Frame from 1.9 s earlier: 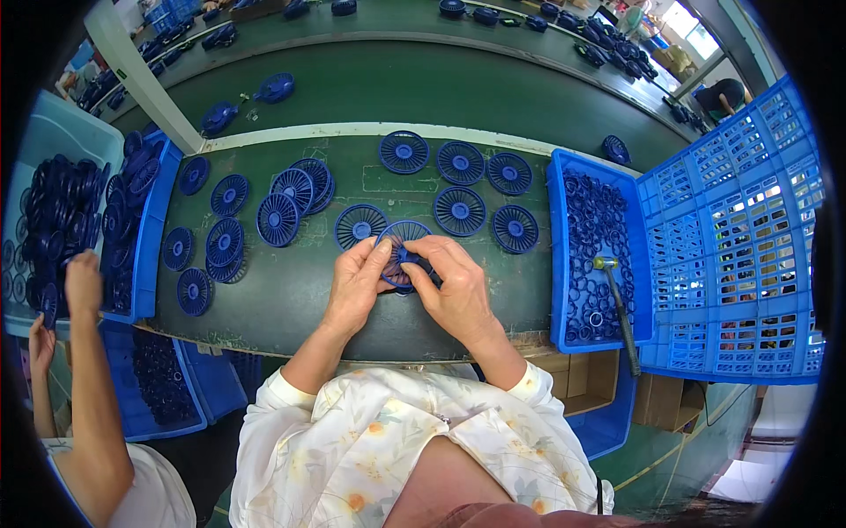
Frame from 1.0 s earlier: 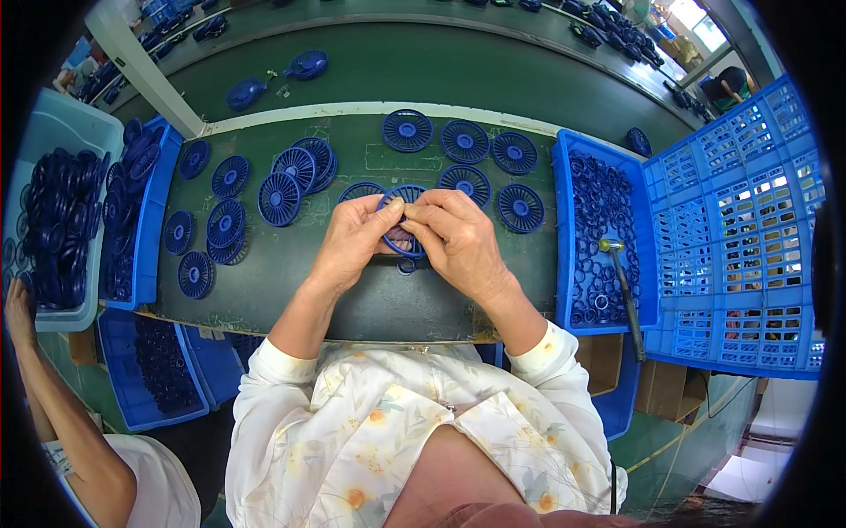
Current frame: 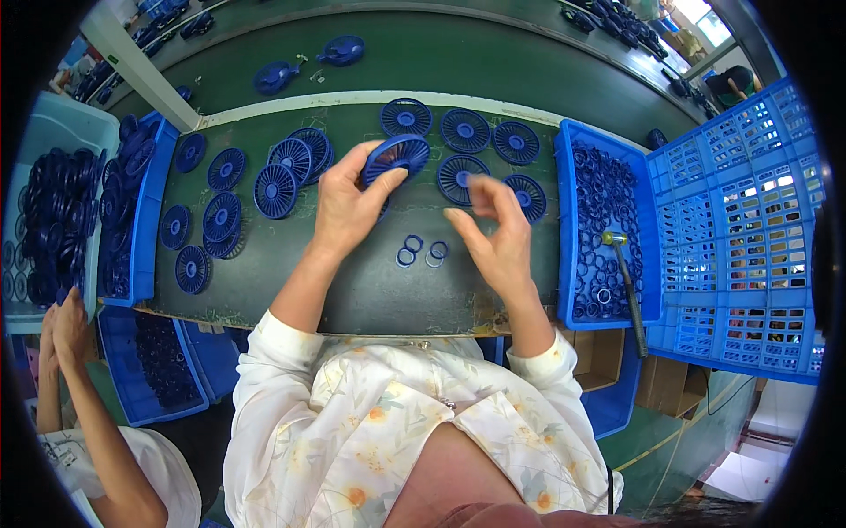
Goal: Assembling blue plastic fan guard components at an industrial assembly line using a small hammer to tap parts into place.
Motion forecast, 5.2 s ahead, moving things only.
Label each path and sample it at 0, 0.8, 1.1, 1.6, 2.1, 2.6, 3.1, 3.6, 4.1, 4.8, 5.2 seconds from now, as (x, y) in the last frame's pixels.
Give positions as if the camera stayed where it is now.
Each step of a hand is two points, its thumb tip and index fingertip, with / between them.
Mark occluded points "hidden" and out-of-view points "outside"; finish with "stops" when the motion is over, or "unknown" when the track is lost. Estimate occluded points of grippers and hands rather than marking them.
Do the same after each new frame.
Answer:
round blue fan guard: (354, 208) (348, 223) (382, 239) (412, 232) (414, 238) (430, 238) (464, 248) (497, 283) (526, 259) stops
round blue fan guard: (275, 190) (275, 190) (275, 190) (275, 190) (275, 190) (275, 190) (275, 190) (275, 190) (273, 192) (377, 241) (406, 246)
left hand: (406, 180)/(404, 157) (365, 237)/(346, 203) (341, 192)/(378, 218) (384, 211)/(404, 213) (395, 229)/(409, 226) (409, 227)/(423, 228) (454, 244)/(451, 235) (498, 284)/(495, 265) (303, 205)/(278, 146) (368, 219)/(369, 235) (389, 235)/(395, 235)
right hand: (445, 223)/(461, 190) (453, 249)/(449, 245) (455, 242)/(441, 227) (436, 247)/(438, 224) (419, 250)/(421, 230) (429, 245)/(435, 229) (458, 251)/(480, 217) (504, 278)/(509, 263) (501, 276)/(512, 257) (439, 261)/(434, 259) (428, 256)/(422, 240)

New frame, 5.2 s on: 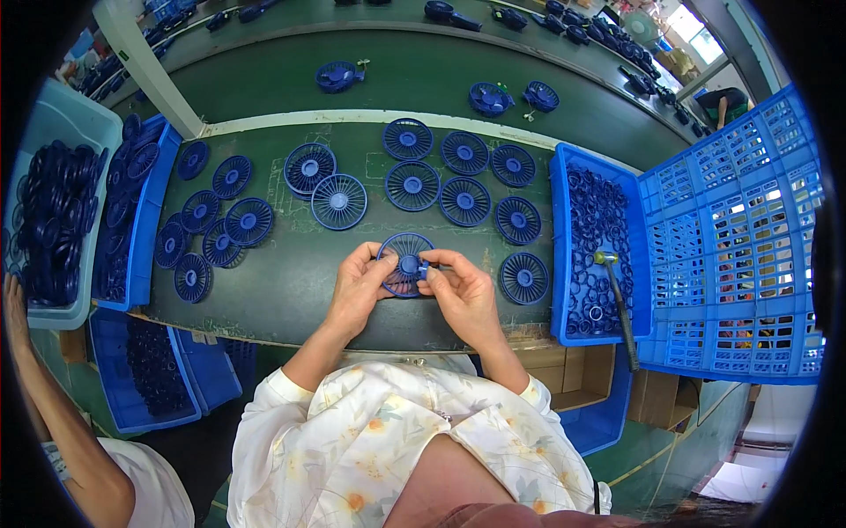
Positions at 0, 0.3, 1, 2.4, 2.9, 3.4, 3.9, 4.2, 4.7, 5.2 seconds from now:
round blue fan guard: (407, 264) (411, 267) (416, 252) (434, 299) (427, 277) (432, 288) (445, 289) (452, 286) (452, 280) (448, 276)
left hand: (390, 252)/(395, 253) (397, 255)/(403, 256) (413, 239)/(414, 226) (432, 307)/(436, 282) (420, 272)/(426, 259) (426, 281)/(432, 270) (443, 293)/(445, 272) (450, 292)/(453, 273) (448, 284)/(448, 268) (449, 284)/(444, 262)
right hand: (427, 273)/(422, 258) (418, 278)/(419, 256) (421, 265)/(430, 234) (434, 295)/(440, 290) (431, 289)/(434, 264) (432, 301)/(431, 285) (448, 282)/(438, 273) (455, 281)/(445, 273) (454, 277)/(448, 265) (455, 283)/(461, 271)

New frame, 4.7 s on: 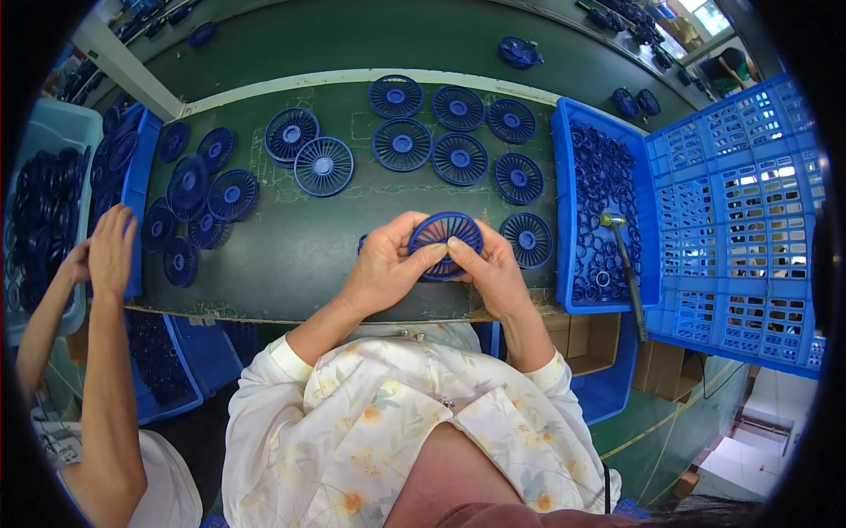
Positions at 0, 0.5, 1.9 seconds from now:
round blue fan guard: (446, 246) (442, 241) (475, 219)
left hand: (443, 249)/(442, 231) (442, 250)/(437, 226) (318, 222)/(310, 210)
right hand: (449, 241)/(442, 228) (449, 249)/(456, 235) (481, 256)/(470, 228)

